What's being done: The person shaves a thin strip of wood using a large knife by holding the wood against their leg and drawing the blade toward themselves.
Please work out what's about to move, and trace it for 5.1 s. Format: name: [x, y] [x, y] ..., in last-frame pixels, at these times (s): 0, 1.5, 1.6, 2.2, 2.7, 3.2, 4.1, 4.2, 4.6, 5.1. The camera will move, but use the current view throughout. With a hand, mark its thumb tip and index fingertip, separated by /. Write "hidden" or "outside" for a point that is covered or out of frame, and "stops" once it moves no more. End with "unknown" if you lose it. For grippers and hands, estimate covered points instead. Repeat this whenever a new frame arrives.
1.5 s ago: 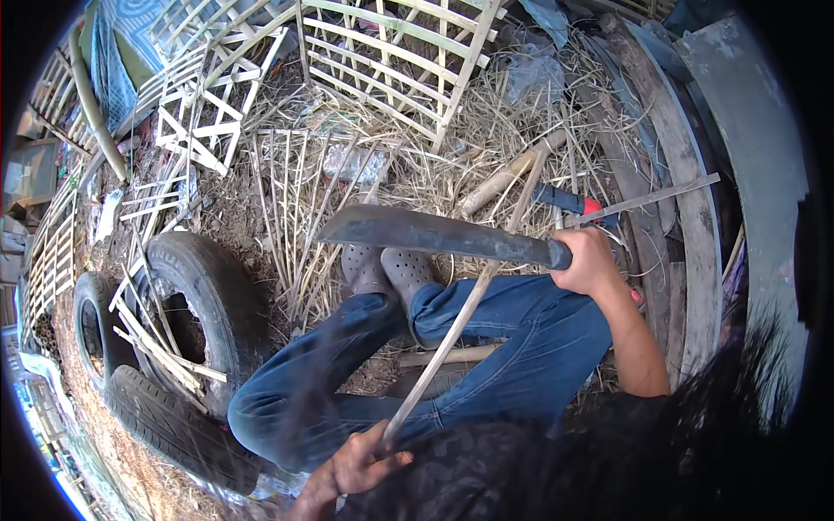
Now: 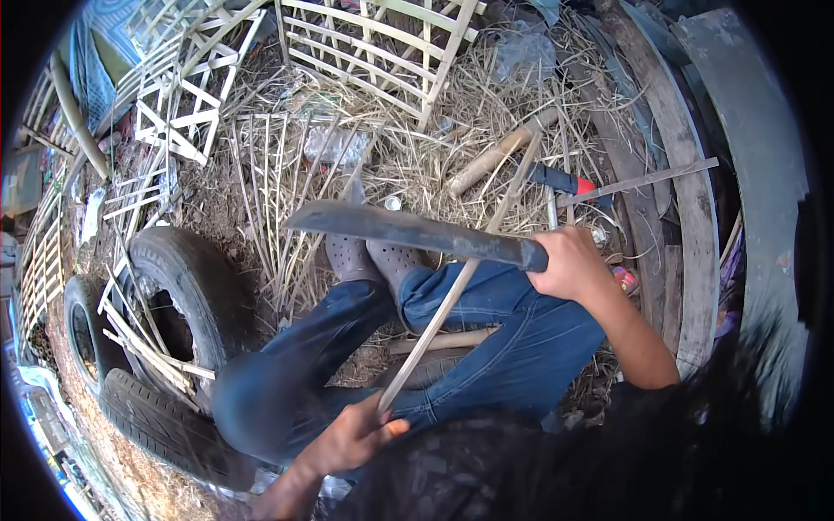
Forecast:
large machete with dark handle: [414, 232] [492, 146] [486, 148] [479, 150] [626, 116] [519, 74] [412, 130] [419, 126] [501, 50] [281, 297]
long thin bamboo strip: [463, 280] [466, 276] [461, 277] [472, 266] [440, 259] [320, 152] [277, 311] [282, 312] [294, 253] [392, 195]
left hand: [409, 418]/[387, 413] [406, 434]/[387, 427] [408, 434]/[388, 427] [410, 426]/[387, 424] [391, 422]/[368, 421] [376, 345]/[359, 346] [239, 324]/[203, 295] [236, 330]/[207, 303] [275, 362]/[247, 354] [400, 356]/[386, 320]
right hand: [535, 258]/[539, 245] [569, 221]/[571, 206] [569, 224]/[572, 209] [572, 219]/[575, 198] [629, 198]/[634, 201] [513, 242]/[530, 236] [473, 329]/[481, 301] [481, 328]/[487, 299] [539, 203]/[542, 177] [419, 302]/[422, 281]

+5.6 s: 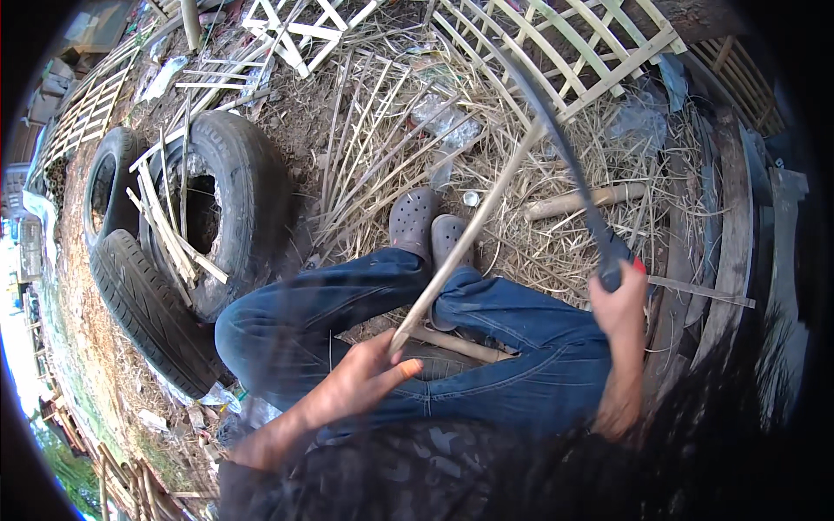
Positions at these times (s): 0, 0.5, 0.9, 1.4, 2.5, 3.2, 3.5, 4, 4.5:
large machete with dark handle: [569, 159] [546, 174] [402, 269] [639, 186] [639, 237] [648, 253] [647, 262] [654, 251] [641, 229]
long thin bamboo strip: [469, 234] [468, 269] [479, 266] [359, 179] [241, 133] [257, 146] [267, 145] [271, 136] [286, 144]
left hand: [417, 368]/[404, 360] [414, 393]/[387, 387] [448, 374]/[431, 363] [377, 312]/[350, 312] [280, 227]/[286, 233] [285, 221]/[294, 226] [294, 216]/[299, 223] [295, 209]/[304, 214] [311, 217]/[313, 226]
right hand: [596, 275]/[600, 275] [589, 266]/[595, 263] [513, 317]/[521, 303] [640, 275]/[646, 281] [625, 294]/[627, 307] [626, 313]/[642, 312] [625, 326]/[642, 320] [648, 287]/[646, 293] [624, 274]/[646, 250]

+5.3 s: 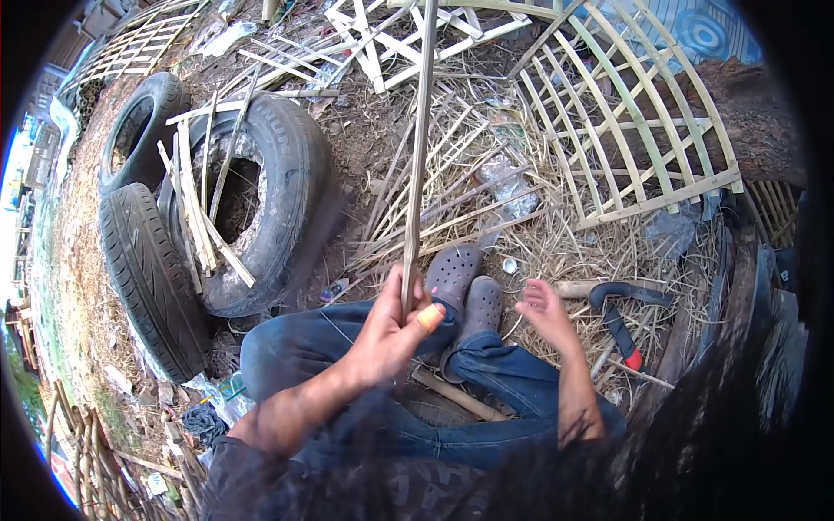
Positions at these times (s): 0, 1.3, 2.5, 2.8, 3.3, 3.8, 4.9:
long thin bamboo strip: [418, 176] [292, 207] [149, 206] [163, 200] [159, 199] [161, 191] [309, 171]
left hand: [440, 308]/[422, 293] [330, 255]/[333, 258] [232, 254]/[235, 254] [242, 253]/[242, 269] [244, 256]/[246, 277] [257, 258]/[248, 263] [381, 308]/[360, 285]
right hand: [517, 307]/[527, 283] [414, 358]/[420, 336] [433, 359]/[441, 335] [435, 357]/[443, 333] [429, 349]/[436, 324] [435, 339]/[445, 314] [389, 376]/[382, 330]

